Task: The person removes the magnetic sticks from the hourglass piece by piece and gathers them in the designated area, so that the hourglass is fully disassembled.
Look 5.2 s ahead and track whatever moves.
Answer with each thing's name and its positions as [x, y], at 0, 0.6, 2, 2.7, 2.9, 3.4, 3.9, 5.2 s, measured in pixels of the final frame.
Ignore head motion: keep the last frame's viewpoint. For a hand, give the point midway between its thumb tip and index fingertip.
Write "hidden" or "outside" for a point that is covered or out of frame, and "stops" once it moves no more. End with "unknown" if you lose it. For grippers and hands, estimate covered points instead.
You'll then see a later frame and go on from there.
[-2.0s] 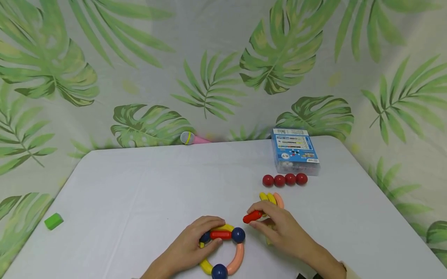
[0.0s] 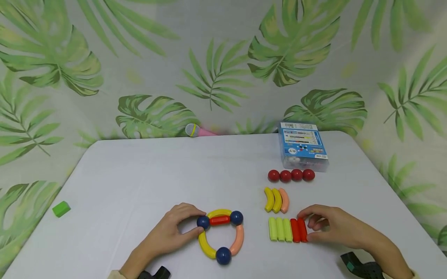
red straight magnetic stick: [220, 220] [220, 220] [231, 252] [305, 212] [314, 219] [311, 234] [311, 230] [313, 233]
yellow curved magnetic stick: [220, 212] [220, 212] [220, 212] [220, 212] [220, 212] [220, 212] [220, 212] [221, 262]
yellow curved magnetic stick: [205, 246] [205, 246] [205, 246] [205, 246] [205, 246] [205, 246] [205, 246] [196, 255]
dark blue magnetic ball: [203, 222] [206, 228] [208, 237] [204, 221] [202, 215] [202, 215] [202, 215] [215, 244]
dark blue magnetic ball: [223, 255] [223, 255] [223, 255] [223, 255] [223, 255] [223, 255] [223, 255] outside
left hand: [209, 221] [211, 228] [214, 236] [209, 220] [207, 214] [207, 213] [207, 214] [221, 243]
right hand: [303, 226] [270, 222] [234, 250] [301, 211] [309, 216] [311, 227] [309, 224] [230, 277]

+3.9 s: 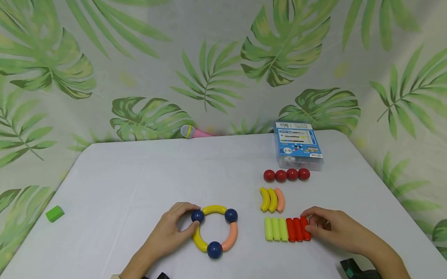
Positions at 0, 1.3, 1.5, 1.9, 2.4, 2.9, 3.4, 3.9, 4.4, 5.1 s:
yellow curved magnetic stick: [214, 208] [223, 252] [224, 249] [224, 248] [225, 250] [240, 221] [285, 192] [288, 203] [289, 206] [285, 201]
yellow curved magnetic stick: [198, 239] [195, 252] [193, 250] [194, 249] [196, 252] [196, 252] [197, 250] [197, 250] [197, 250] [194, 245]
dark blue magnetic ball: [198, 216] [211, 246] [211, 242] [211, 241] [212, 246] [212, 246] [212, 246] [212, 244] [212, 244] [206, 224]
dark blue magnetic ball: [231, 215] hidden hidden hidden hidden hidden hidden hidden hidden [239, 273]
dark blue magnetic ball: [214, 250] [192, 271] [189, 274] [189, 273] hidden hidden hidden hidden hidden [199, 262]
left hand: [203, 215] [216, 244] [217, 241] [217, 242] [218, 245] [218, 244] [218, 244] [217, 244] [217, 243] [213, 224]
right hand: [304, 223] [226, 278] outside [227, 277] [228, 254] [249, 224] [292, 199] [292, 207] [289, 206] [281, 198]

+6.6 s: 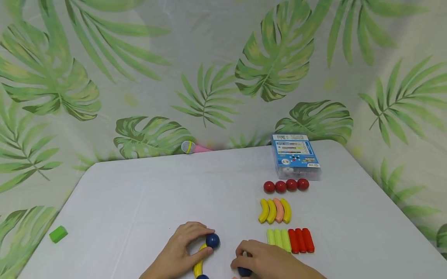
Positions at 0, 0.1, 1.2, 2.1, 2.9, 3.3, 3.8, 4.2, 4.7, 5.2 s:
yellow curved magnetic stick: [198, 263] [198, 263] [200, 244] [218, 240] [223, 241] [226, 247] stops
dark blue magnetic ball: [212, 241] [213, 241] [217, 239] [235, 248] [240, 251] [243, 258] [242, 263] [243, 270] [252, 247] [291, 190]
dark blue magnetic ball: [244, 270] [246, 260] [315, 181] stops
dark blue magnetic ball: [202, 277] [200, 278] [191, 269] [200, 249] [204, 248] [207, 254] [207, 251] [205, 246] stops
left hand: [217, 239] [217, 240] [211, 242] [205, 245] [209, 244] [214, 252] [213, 248] [212, 245] stops
right hand: [240, 276] [242, 266] [315, 182] [315, 184] [293, 190] [249, 249] [241, 266] [242, 273] [251, 249] [292, 193]

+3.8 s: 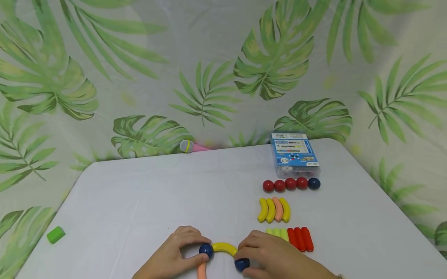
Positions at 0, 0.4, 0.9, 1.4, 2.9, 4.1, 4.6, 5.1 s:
yellow curved magnetic stick: [225, 247] [224, 248] [225, 251] [226, 249] [226, 248] [227, 251] [228, 260] [229, 262]
dark blue magnetic ball: [242, 263] [242, 270] [251, 246] [291, 189] [324, 181] stops
right hand: [240, 265] [241, 272] [251, 248] [291, 192] [327, 179] [292, 186] [240, 255] [233, 274]

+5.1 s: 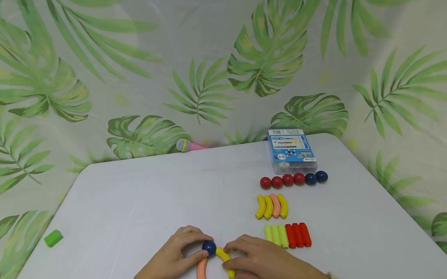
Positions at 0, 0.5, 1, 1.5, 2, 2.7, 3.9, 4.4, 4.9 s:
yellow curved magnetic stick: [227, 260] [227, 262] [230, 264] [232, 265] [242, 253] [276, 207] [291, 206] stops
pink curved magnetic stick: [201, 270] [203, 270] [204, 269] [206, 268] [206, 268] [206, 269] [208, 269] [219, 268] [222, 266]
right hand: [231, 272] [229, 272] [232, 278] [233, 278] [237, 253] [272, 206] [287, 206] [265, 220] [238, 263]

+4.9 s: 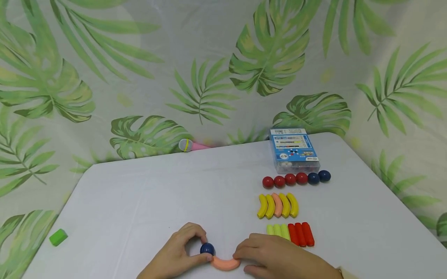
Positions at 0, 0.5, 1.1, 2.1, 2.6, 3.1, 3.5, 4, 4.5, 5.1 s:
pink curved magnetic stick: [225, 265] [223, 270] [225, 269] [231, 276] [237, 256] [270, 210] [286, 200] [305, 203] [307, 212] [307, 209]
right hand: [241, 263] [234, 272] [237, 269] [235, 273] [244, 254] [276, 211] [293, 202] [307, 205] stops

